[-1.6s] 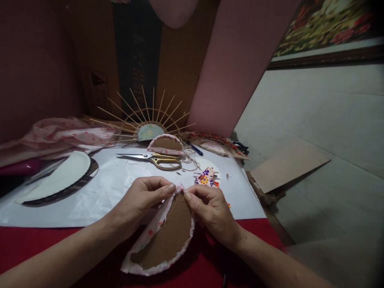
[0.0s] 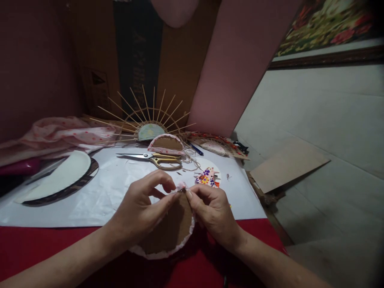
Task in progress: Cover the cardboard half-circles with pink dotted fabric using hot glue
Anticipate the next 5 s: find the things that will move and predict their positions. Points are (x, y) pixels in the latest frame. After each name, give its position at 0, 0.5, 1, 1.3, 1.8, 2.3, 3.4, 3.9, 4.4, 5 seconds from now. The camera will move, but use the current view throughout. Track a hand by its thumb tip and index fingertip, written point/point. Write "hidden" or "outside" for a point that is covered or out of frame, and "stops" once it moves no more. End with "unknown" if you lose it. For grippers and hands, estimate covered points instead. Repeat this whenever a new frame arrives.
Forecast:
cardboard half-circle covered in pink dotted fabric: (169, 227) (170, 225) (170, 228) (170, 228) (167, 224) (166, 231) (166, 228) (166, 230) (160, 238) (161, 236)
left hand: (181, 189)/(175, 191) (181, 190)/(176, 197) (178, 195)/(174, 199) (177, 193)/(174, 198) (174, 182)/(175, 182) (182, 188)/(177, 193) (183, 189)/(181, 203) (185, 193)/(183, 204) (182, 193)/(176, 210) (181, 189)/(181, 209)
right hand: (186, 190)/(185, 204) (187, 191)/(184, 205) (186, 194)/(183, 207) (185, 193)/(182, 206) (187, 191)/(187, 205) (185, 194)/(185, 208) (187, 193)/(183, 208) (186, 194)/(182, 208) (184, 200)/(181, 214) (186, 195)/(182, 208)

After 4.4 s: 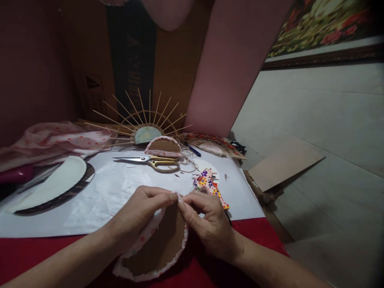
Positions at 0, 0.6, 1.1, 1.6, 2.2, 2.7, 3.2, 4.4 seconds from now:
cardboard half-circle covered in pink dotted fabric: (158, 243) (159, 241) (161, 239) (158, 242) (157, 241) (163, 229) (165, 233) (164, 244)
left hand: (180, 196)/(174, 214) (178, 193)/(179, 213) (179, 194)/(177, 209) (177, 192)/(175, 210) (178, 193)/(178, 205) (170, 180)/(180, 197) (181, 190)/(176, 202) (157, 170)/(149, 191)
right hand: (181, 203)/(179, 218) (184, 198)/(180, 211) (190, 191)/(185, 188) (193, 201)/(182, 200) (193, 205)/(186, 205) (181, 197)/(190, 207) stops

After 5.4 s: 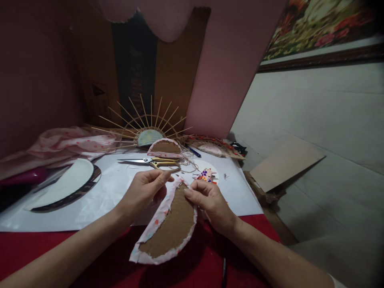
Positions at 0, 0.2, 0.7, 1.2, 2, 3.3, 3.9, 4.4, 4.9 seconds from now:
cardboard half-circle covered in pink dotted fabric: (169, 226) (171, 224) (172, 223) (169, 230) (168, 232) (177, 200) (186, 174) (186, 174) (195, 191)
left hand: (175, 175)/(176, 186) (182, 183)/(178, 197) (179, 178)/(178, 195) (185, 188)/(178, 193) (187, 185)/(178, 193) (180, 183)/(179, 194) (172, 175)/(178, 190) (181, 189)/(179, 195) (176, 187)/(183, 193)
right hand: (184, 190)/(192, 200) (184, 191)/(193, 200) (182, 196)/(192, 204) (180, 201)/(190, 209) (179, 201)/(190, 210) (200, 171)/(195, 194) (198, 174)/(203, 183) (195, 176)/(200, 183) (194, 183)/(191, 174)

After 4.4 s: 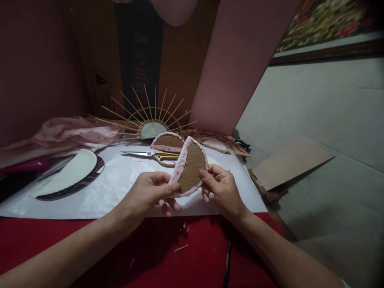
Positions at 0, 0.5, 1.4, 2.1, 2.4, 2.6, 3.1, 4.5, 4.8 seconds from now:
cardboard half-circle covered in pink dotted fabric: (190, 168) (199, 186) (188, 170) (185, 173) (185, 186) (185, 199) (185, 220) (184, 222) (184, 223)
left hand: (184, 183)/(182, 189) (179, 181)/(187, 187) (172, 168)/(175, 179) (175, 180)/(181, 171) (172, 174)/(175, 177) (177, 180)/(180, 184) (184, 202)/(183, 205) (182, 204)/(184, 207) (182, 203)/(185, 207)
right hand: (200, 170)/(204, 178) (199, 178)/(195, 168) (205, 167)/(205, 174) (209, 162)/(200, 170) (209, 167)/(193, 170) (198, 179)/(194, 174) (186, 190)/(183, 188) (186, 189)/(183, 191) (187, 189)/(184, 192)

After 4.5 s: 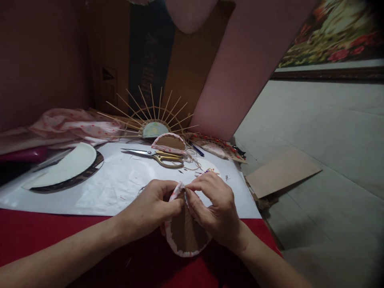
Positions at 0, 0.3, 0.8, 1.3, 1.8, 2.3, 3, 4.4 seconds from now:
cardboard half-circle covered in pink dotted fabric: (185, 223) (185, 224) (186, 222) (185, 224) (190, 220) (198, 219) (189, 165) (207, 145)
left hand: (183, 205)/(186, 208) (183, 204)/(186, 208) (184, 205)/(185, 206) (184, 205)/(184, 209) (190, 202)/(188, 205) (188, 192)/(182, 184) (162, 157)/(161, 162) (164, 134)/(163, 135)
right hand: (189, 190)/(185, 192) (189, 190)/(186, 193) (191, 190)/(191, 195) (191, 190)/(189, 197) (195, 185)/(195, 195) (207, 172)/(198, 185) (202, 175)/(201, 179) (222, 156)/(222, 160)

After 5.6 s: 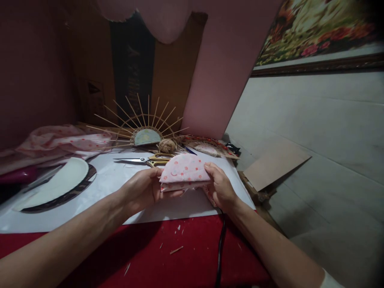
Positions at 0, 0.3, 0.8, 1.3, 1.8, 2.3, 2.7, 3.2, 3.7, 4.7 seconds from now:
cardboard half-circle covered in pink dotted fabric: (185, 170) (186, 171) (185, 173) (183, 168) (180, 166) (179, 168) (180, 170) (183, 182) (183, 177) (157, 150)
cardboard half-circle covered in pink dotted fabric: (183, 185) (184, 186) hidden hidden hidden hidden (180, 176) (183, 187) (184, 186) hidden
left hand: (170, 177)/(182, 171) (171, 177)/(182, 171) (172, 167)/(181, 166) (171, 169)/(175, 159) (167, 167)/(171, 157) (169, 169)/(172, 159) (168, 171)/(170, 161) (174, 180)/(178, 173) (173, 175)/(176, 166) (152, 154)/(152, 145)
right hand: (204, 166)/(206, 171) (205, 165)/(209, 172) (206, 165)/(207, 171) (211, 155)/(200, 163) (205, 163)/(196, 162) (201, 165)/(197, 160) (194, 186)/(195, 158) (187, 191)/(188, 182) (188, 191)/(189, 175) (209, 160)/(201, 158)

